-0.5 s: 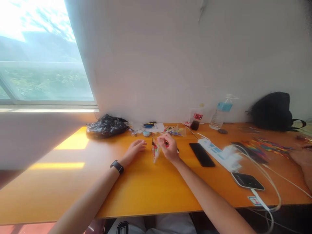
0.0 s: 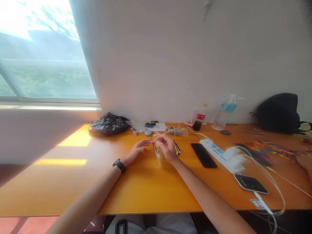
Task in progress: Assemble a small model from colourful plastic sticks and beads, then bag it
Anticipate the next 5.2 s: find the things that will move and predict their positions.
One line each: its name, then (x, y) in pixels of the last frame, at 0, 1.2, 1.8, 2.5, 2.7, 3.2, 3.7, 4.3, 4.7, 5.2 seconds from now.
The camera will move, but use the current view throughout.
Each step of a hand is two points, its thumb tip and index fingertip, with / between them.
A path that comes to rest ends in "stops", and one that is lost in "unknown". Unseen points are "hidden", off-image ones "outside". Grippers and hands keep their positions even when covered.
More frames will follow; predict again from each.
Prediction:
clear plastic bag of colourful pieces: (158, 153) (156, 150) (150, 153) (150, 161) (152, 162) (150, 164) (154, 165) stops
left hand: (146, 150)/(151, 142) (155, 153)/(156, 146) (149, 144)/(151, 148) (150, 146)/(149, 146) (150, 149)/(150, 143) (149, 147)/(147, 149) (150, 148)/(149, 149) stops
right hand: (159, 141)/(157, 141) (158, 140)/(158, 142) (155, 142)/(155, 144) (152, 146)/(152, 145) (154, 144)/(153, 145) (152, 148)/(152, 146) (156, 144)/(155, 144) (151, 151)/(151, 148) (156, 150)/(153, 152) (154, 149)/(153, 148)

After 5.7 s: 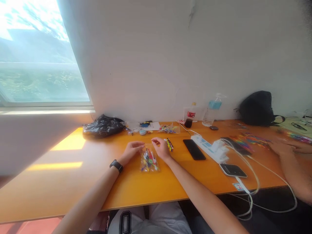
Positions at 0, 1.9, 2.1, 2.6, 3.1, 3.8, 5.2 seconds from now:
right hand: (153, 141)/(151, 141) (269, 155)/(266, 160) (210, 150)/(207, 148) (152, 147)/(151, 141) (150, 145)/(150, 148) (154, 144)/(153, 144) (152, 146)/(150, 145)

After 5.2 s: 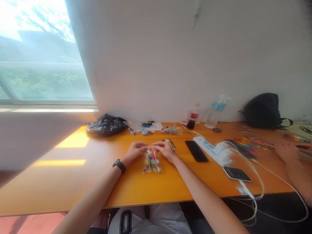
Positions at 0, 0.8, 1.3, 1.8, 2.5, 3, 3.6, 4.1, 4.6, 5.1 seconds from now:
clear plastic bag of colourful pieces: (152, 161) (154, 161) (151, 160) (152, 163) (170, 130) stops
blue bead: (167, 144) (167, 144) (167, 144) (167, 144) (167, 144) hidden hidden (147, 155) (146, 153) (145, 152)
green bead: (165, 148) (165, 148) (165, 148) (165, 148) (165, 148) (165, 148) (156, 153) (146, 158) (143, 153) (143, 153)
yellow bead: (169, 147) (169, 147) (169, 147) (169, 147) (169, 147) hidden hidden (151, 155) (149, 151) (149, 151)
black stick: (173, 144) (173, 144) (173, 144) (173, 144) (173, 144) (173, 144) (173, 144) (164, 145) (156, 146) (158, 146)
green stick: (171, 146) (171, 146) (171, 146) (171, 146) (171, 146) (171, 146) (171, 146) (164, 147) (158, 148) (159, 149)
yellow stick: hidden hidden hidden hidden hidden hidden (171, 146) (169, 143) (156, 147) hidden
left hand: (149, 147)/(148, 147) (149, 148)/(149, 147) (149, 147)/(148, 145) (150, 150)/(149, 151) (144, 144)/(143, 148) (146, 149)/(146, 152) (145, 145)/(147, 144) (154, 163)/(155, 153) (150, 153)/(149, 152) (149, 153)/(149, 150)
right hand: (154, 146)/(152, 145) (155, 146)/(153, 144) (155, 146)/(153, 147) (153, 149)/(151, 152) (168, 133)/(168, 135) (164, 142)/(164, 139) (149, 155)/(151, 144) (166, 145)/(170, 137) (159, 149)/(156, 143) (166, 145)/(162, 146)

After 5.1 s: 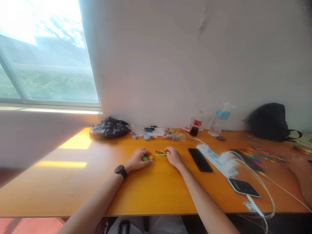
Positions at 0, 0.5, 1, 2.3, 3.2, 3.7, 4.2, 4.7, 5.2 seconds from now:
black stick: (160, 152) (161, 151) (162, 152) (155, 153) (153, 154) (153, 155) (155, 152) (154, 150) (155, 149)
left hand: (151, 159)/(151, 156) (141, 151)/(146, 152) (139, 153)/(141, 154) (154, 155)/(154, 153) (152, 156)/(154, 154) (152, 157)/(153, 156) (153, 152)/(153, 153) stops
right hand: (168, 152)/(164, 153) (166, 151)/(164, 153) (166, 151)/(166, 151) (154, 153)/(154, 155) (154, 155)/(154, 155) (154, 155)/(153, 156) (156, 151)/(155, 152) (163, 145)/(165, 158) (154, 154)/(152, 148)

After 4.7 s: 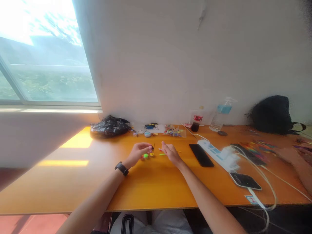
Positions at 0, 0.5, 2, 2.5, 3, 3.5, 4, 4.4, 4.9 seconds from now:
black bead: (153, 148) (153, 147) (172, 143) hidden hidden hidden (173, 144) stops
black stick: (154, 146) (155, 145) (170, 142) (173, 144) stops
red stick: (165, 151) (165, 151) (165, 151) (165, 151) (164, 141) (162, 140) (155, 146) (154, 150) (154, 150)
left hand: (153, 147)/(152, 148) (154, 148)/(153, 148) (144, 151)/(140, 153) (150, 151)/(147, 150) (154, 152)/(152, 149) (151, 150)/(151, 145) (153, 149)/(152, 146) (153, 150)/(153, 149) (154, 151)/(153, 150)
right hand: (163, 142)/(165, 154) (154, 150)/(153, 145) (170, 147)/(171, 148) (167, 148)/(168, 150) (166, 143)/(166, 143) (163, 141)/(163, 141) (158, 146)/(157, 150) (155, 149)/(155, 152) (155, 150)/(155, 153)

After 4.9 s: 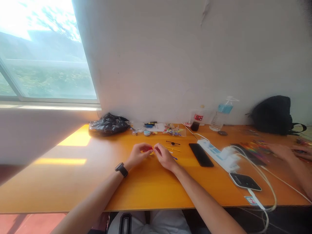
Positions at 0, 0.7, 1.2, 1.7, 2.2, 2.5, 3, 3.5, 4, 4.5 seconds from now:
red bead: (151, 150) (152, 147) (152, 147) (151, 148) (152, 149) (160, 142) (171, 143) (171, 144) (171, 144) hidden
red stick: (154, 150) (154, 147) (153, 147) (153, 147) (153, 149) (159, 141) (170, 143) (170, 143) (170, 143) hidden
white stick: (163, 149) (163, 149) (163, 149) (163, 149) (163, 149) (163, 149) (163, 149) (163, 149) (164, 149) (163, 141)
left hand: (153, 150)/(152, 150) (151, 148)/(153, 146) (152, 147)/(151, 148) (152, 147)/(151, 147) (154, 150)/(153, 149) (149, 148)/(149, 145) (147, 148)/(147, 148) (145, 150)/(149, 150) (147, 148)/(146, 147) (152, 146)/(150, 145)

